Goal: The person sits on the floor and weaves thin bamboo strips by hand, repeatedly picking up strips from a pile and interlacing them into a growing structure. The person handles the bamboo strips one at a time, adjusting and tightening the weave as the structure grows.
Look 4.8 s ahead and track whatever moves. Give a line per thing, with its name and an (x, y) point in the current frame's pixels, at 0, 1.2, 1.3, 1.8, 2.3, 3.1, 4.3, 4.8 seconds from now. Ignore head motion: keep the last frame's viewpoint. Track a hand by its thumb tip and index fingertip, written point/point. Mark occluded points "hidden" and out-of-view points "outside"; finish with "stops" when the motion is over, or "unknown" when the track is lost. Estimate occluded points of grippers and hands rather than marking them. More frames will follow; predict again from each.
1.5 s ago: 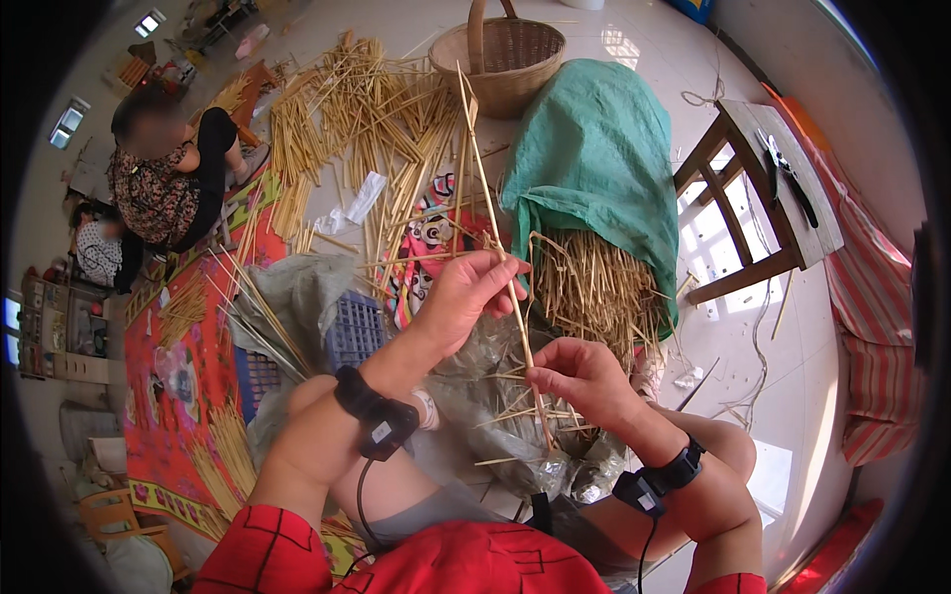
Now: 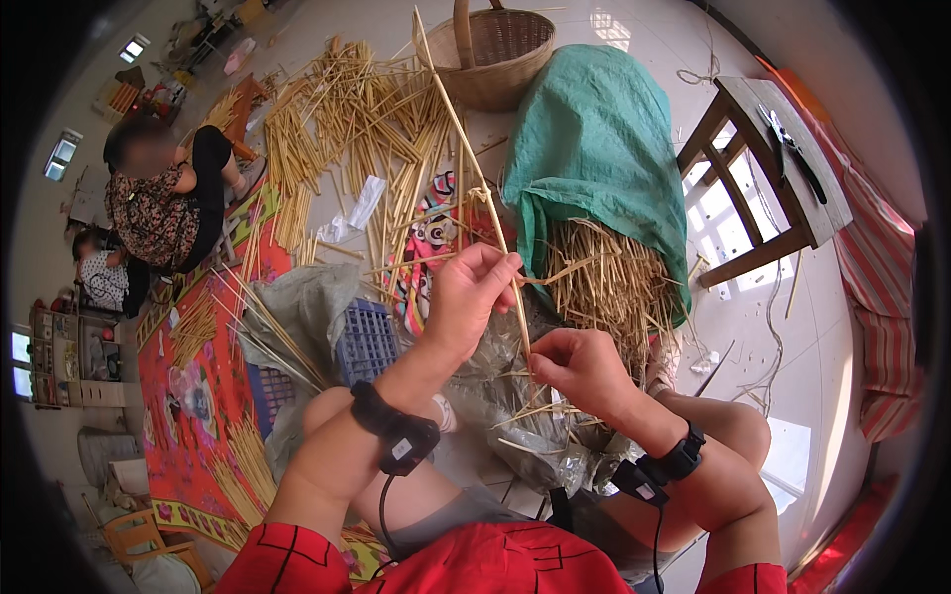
long dry straw stalk: (492, 212) (487, 208) (489, 208) (500, 210) (497, 226) (462, 207) (578, 229) (581, 221)
left hand: (515, 256)/(511, 271) (511, 259)/(514, 269) (510, 257)/(520, 264) (508, 254)/(525, 259) (499, 251)/(528, 251) (469, 238)/(494, 243) (555, 308)/(552, 318) (555, 313)/(549, 326)
right hand: (538, 362)/(534, 360) (534, 359)/(535, 366) (534, 359)/(537, 368) (532, 365)/(527, 367) (527, 360)/(529, 374) (567, 344)/(574, 340) (563, 295)/(560, 295) (561, 304)/(560, 307)

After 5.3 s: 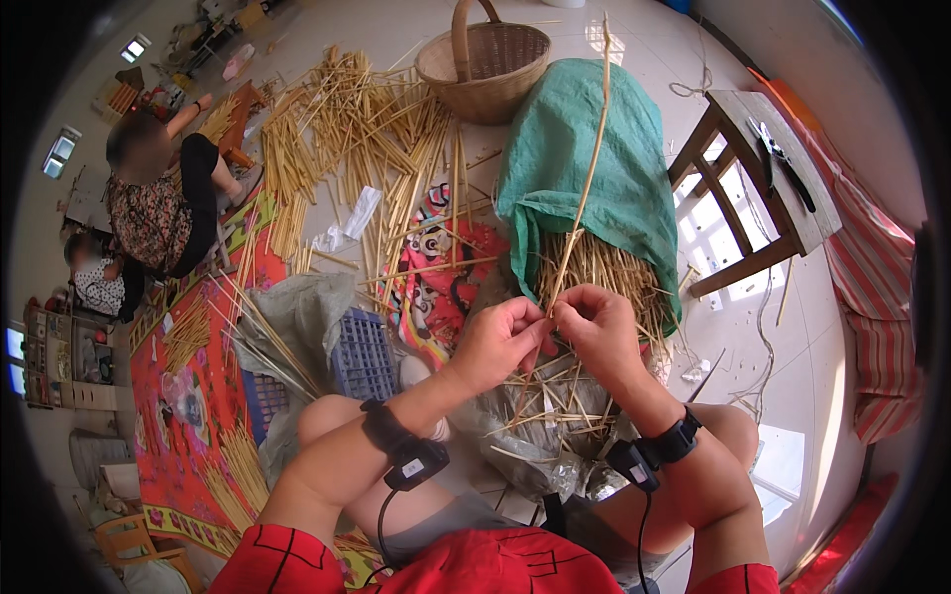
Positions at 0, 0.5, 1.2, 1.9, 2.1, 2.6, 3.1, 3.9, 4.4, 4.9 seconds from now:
long dry straw stalk: (574, 233) (583, 243) (602, 240) (580, 234) (577, 228) (584, 232) (582, 232) (589, 232) (575, 228) (571, 231)
left hand: (550, 321)/(544, 333) (551, 330)/(545, 335) (554, 335)/(547, 340) (551, 322)/(545, 332) (549, 322)/(543, 332) (550, 325)/(543, 333) (550, 324)/(543, 330) (554, 330)/(556, 339) (552, 322)/(562, 331) (546, 325)/(563, 341)
right hand: (558, 308)/(555, 310) (566, 299)/(565, 305) (584, 276)/(578, 284) (557, 308)/(555, 315) (557, 309)/(554, 314) (560, 309)/(555, 313) (558, 305)/(554, 310) (566, 302)/(563, 316) (564, 303)/(560, 313) (564, 310)/(555, 321)

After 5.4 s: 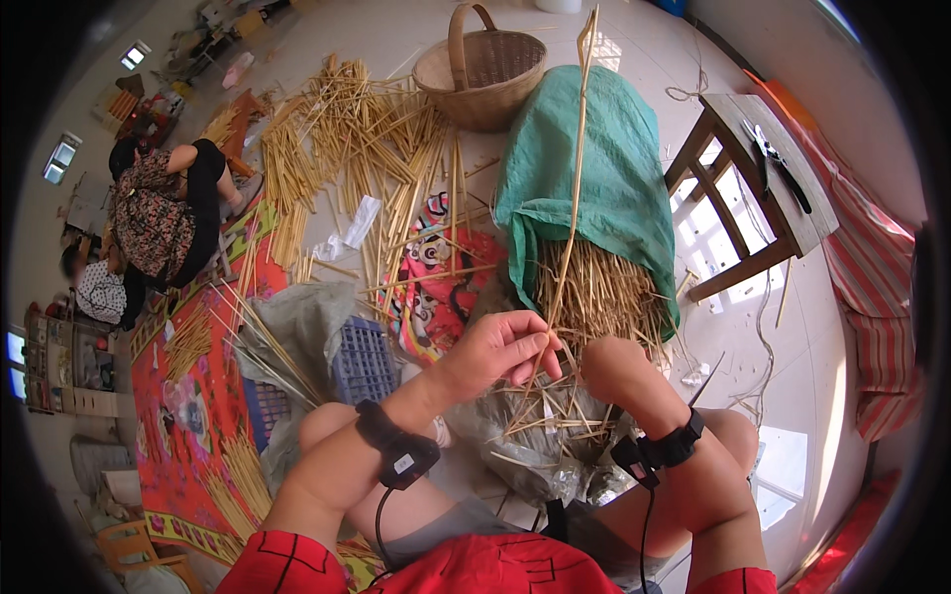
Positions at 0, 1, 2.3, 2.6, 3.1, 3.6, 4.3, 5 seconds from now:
long dry straw stalk: (571, 238) (566, 279) (553, 290) (549, 287) (556, 288) stops
left hand: (545, 338)/(557, 350) (551, 326)/(547, 330) (551, 325)/(536, 334) (547, 321)/(530, 330) (547, 327)/(545, 333) (548, 323)/(547, 326) (541, 319)/(539, 324) (544, 323)/(546, 329)
right hand: (585, 369)/(595, 370) (567, 282)/(564, 280) (557, 304)/(554, 308) (552, 306)/(550, 308) (557, 305)/(551, 315) (560, 296)/(557, 304) (553, 306)/(549, 311) (553, 304)/(554, 311)

